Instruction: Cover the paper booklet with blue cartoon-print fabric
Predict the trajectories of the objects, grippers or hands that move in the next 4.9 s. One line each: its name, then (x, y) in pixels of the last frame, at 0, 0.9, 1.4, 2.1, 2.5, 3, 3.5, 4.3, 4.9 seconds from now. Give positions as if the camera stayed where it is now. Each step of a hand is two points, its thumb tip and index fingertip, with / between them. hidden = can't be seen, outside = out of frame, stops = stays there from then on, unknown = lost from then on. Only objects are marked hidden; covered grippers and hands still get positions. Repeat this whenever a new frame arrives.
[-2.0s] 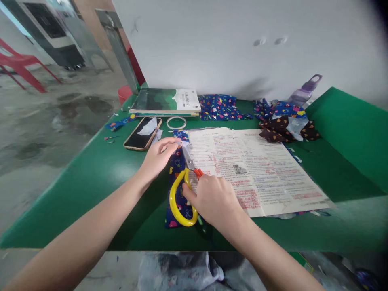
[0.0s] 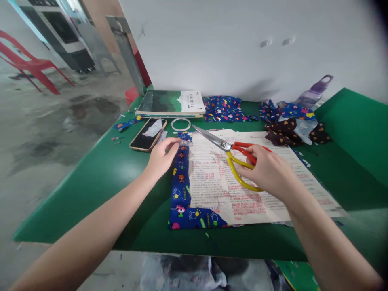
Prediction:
scissors with red and yellow handles: (231, 150) (250, 132) (253, 133) (253, 131) (250, 131) (255, 128) (257, 129) (256, 130) (228, 125)
left hand: (179, 144)/(183, 141) (173, 142)/(175, 140) (173, 145)/(174, 137) (177, 149)/(178, 140) (177, 149)/(179, 142) (176, 149)/(180, 143) (176, 150)/(180, 144) (179, 145)/(179, 142) (177, 148)/(179, 146)
right hand: (239, 165)/(247, 154) (251, 145)/(257, 140) (253, 145)/(258, 141) (253, 144)/(258, 139) (251, 145)/(255, 139) (257, 141)/(258, 137) (256, 140)/(259, 137) (248, 146)/(256, 142) (240, 121)/(236, 118)

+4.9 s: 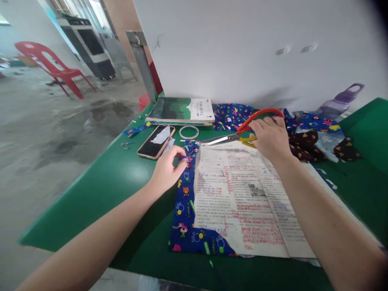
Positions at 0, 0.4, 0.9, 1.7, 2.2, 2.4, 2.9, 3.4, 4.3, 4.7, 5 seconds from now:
scissors with red and yellow handles: (239, 136) (232, 139) (231, 139) (226, 139) (230, 138) (238, 138) (236, 141) (236, 137) (224, 149) stops
left hand: (184, 159)/(185, 157) (182, 161)/(182, 160) (182, 160)/(178, 164) (181, 161)/(177, 164) (181, 161)/(178, 164) (181, 161)/(177, 164) (179, 157)/(176, 161) (178, 154)/(173, 158) (183, 154)/(177, 158) (184, 155)/(179, 160) (184, 156)/(180, 160)
right hand: (253, 133)/(248, 130) (246, 136)/(241, 133) (245, 136)/(240, 133) (240, 136)/(235, 133) (245, 136)/(239, 132) (253, 136)/(248, 132) (247, 142)/(244, 137) (240, 141)/(246, 133) (227, 155)/(232, 144) stops

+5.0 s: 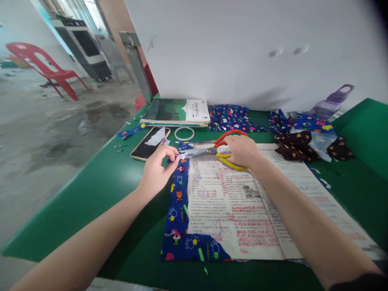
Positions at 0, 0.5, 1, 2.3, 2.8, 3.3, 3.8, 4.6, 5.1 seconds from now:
scissors with red and yellow handles: (216, 150) (216, 150) (216, 150) (232, 134) (233, 137) (239, 145) (241, 148) stops
printed paper booklet: (259, 196) (259, 196) (259, 196) (259, 196) (259, 196) (268, 211) (270, 215) stops
blue cartoon-print fabric cover: (177, 213) (177, 213) (177, 213) (177, 213) (177, 215) (178, 240) (180, 236) stops
small fabric offcut strip: (183, 156) (182, 155) (179, 152) (159, 134) (156, 136) stops
left hand: (178, 158)/(173, 162) (177, 157)/(171, 162) (174, 155)/(168, 158) (172, 154)/(168, 141) (198, 191)/(210, 176) (212, 234)/(223, 202) (208, 191)/(215, 177) (199, 157)/(204, 153) (194, 151)/(203, 147)
right hand: (220, 155)/(227, 146) (221, 154)/(227, 147) (220, 155)/(227, 147) (235, 140)/(242, 138) (235, 144)/(242, 144) (241, 151)/(249, 151) (241, 155)/(250, 154) (241, 158)/(247, 154) (242, 158)/(246, 153)

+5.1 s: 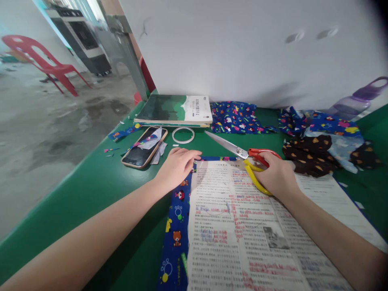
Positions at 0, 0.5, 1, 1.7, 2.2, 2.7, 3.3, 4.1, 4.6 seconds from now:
scissors with red and yellow handles: (247, 156) (250, 155) (249, 155) (248, 155) (250, 154) (250, 167) (254, 166) (255, 152) (251, 154)
printed paper booklet: (285, 236) (285, 236) (285, 236) (285, 236) (285, 236) (287, 245) (281, 234) (284, 230) (308, 273)
blue cartoon-print fabric cover: (174, 264) (174, 264) (174, 264) (174, 264) (174, 264) (173, 272) (173, 256) (172, 252) (170, 288)
left hand: (193, 159)/(203, 154) (192, 158)/(197, 154) (192, 159)/(199, 156) (193, 159)/(196, 155) (189, 155)/(193, 151) (202, 193)/(202, 175) (205, 211)/(209, 181) (202, 192)/(207, 169) (200, 169)/(198, 152)
right hand: (250, 166)/(255, 161) (251, 167)/(254, 158) (250, 166)/(254, 158) (250, 166)/(255, 158) (250, 166)/(256, 158) (257, 177)/(267, 175) (257, 177)/(267, 172) (258, 163)/(263, 156) (254, 165)/(262, 159)

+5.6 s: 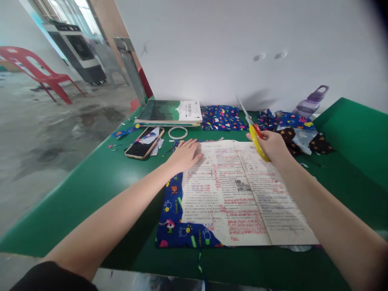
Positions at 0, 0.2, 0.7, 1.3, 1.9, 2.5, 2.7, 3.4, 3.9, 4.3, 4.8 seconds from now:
scissors with red and yellow handles: (252, 126) (234, 139) (227, 151) stops
thin white tape roll: (178, 133) (178, 133) (178, 133) (178, 133) (173, 133) (202, 155) (202, 155) (190, 153) (192, 156) (194, 156) (194, 159)
left hand: (203, 155)/(200, 144) (202, 156)/(200, 147) (200, 156)/(200, 148) (172, 136)/(174, 128) (170, 137)/(172, 138) (194, 166)/(198, 167) (193, 166)/(196, 167) (193, 168)/(193, 170) (192, 168)/(194, 170) (195, 172)/(195, 172) (195, 173)/(199, 171)
right hand: (246, 135)/(250, 139) (236, 147)/(242, 147) (231, 158)/(239, 157) (211, 172)/(208, 173) (208, 176)/(204, 176) (213, 158)/(214, 165) (210, 162)/(211, 168) (212, 165)/(211, 148) (212, 168)/(207, 155) (211, 167)/(211, 157) (206, 170)/(208, 168)

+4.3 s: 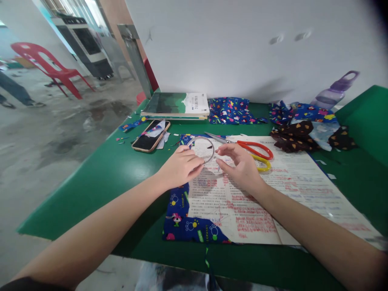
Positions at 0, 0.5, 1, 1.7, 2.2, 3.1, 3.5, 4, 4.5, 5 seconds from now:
thin white tape roll: (201, 150) (202, 152) (204, 153) (202, 169) (195, 147) (192, 149) stops
left hand: (202, 166)/(203, 166) (202, 167)/(206, 166) (207, 167)/(205, 168) (205, 169)/(201, 175) (196, 156)/(196, 154) (194, 159)/(194, 157) (197, 164)/(199, 163) (198, 164)/(200, 164) stops
right hand: (220, 161)/(220, 151) (214, 165)/(216, 162) (213, 169)/(213, 170) (214, 175)/(211, 177) (210, 178)/(208, 179) (186, 222)/(179, 195) (185, 232)/(169, 219) (181, 239)/(175, 239) (175, 227)/(171, 229) (177, 222)/(176, 218)

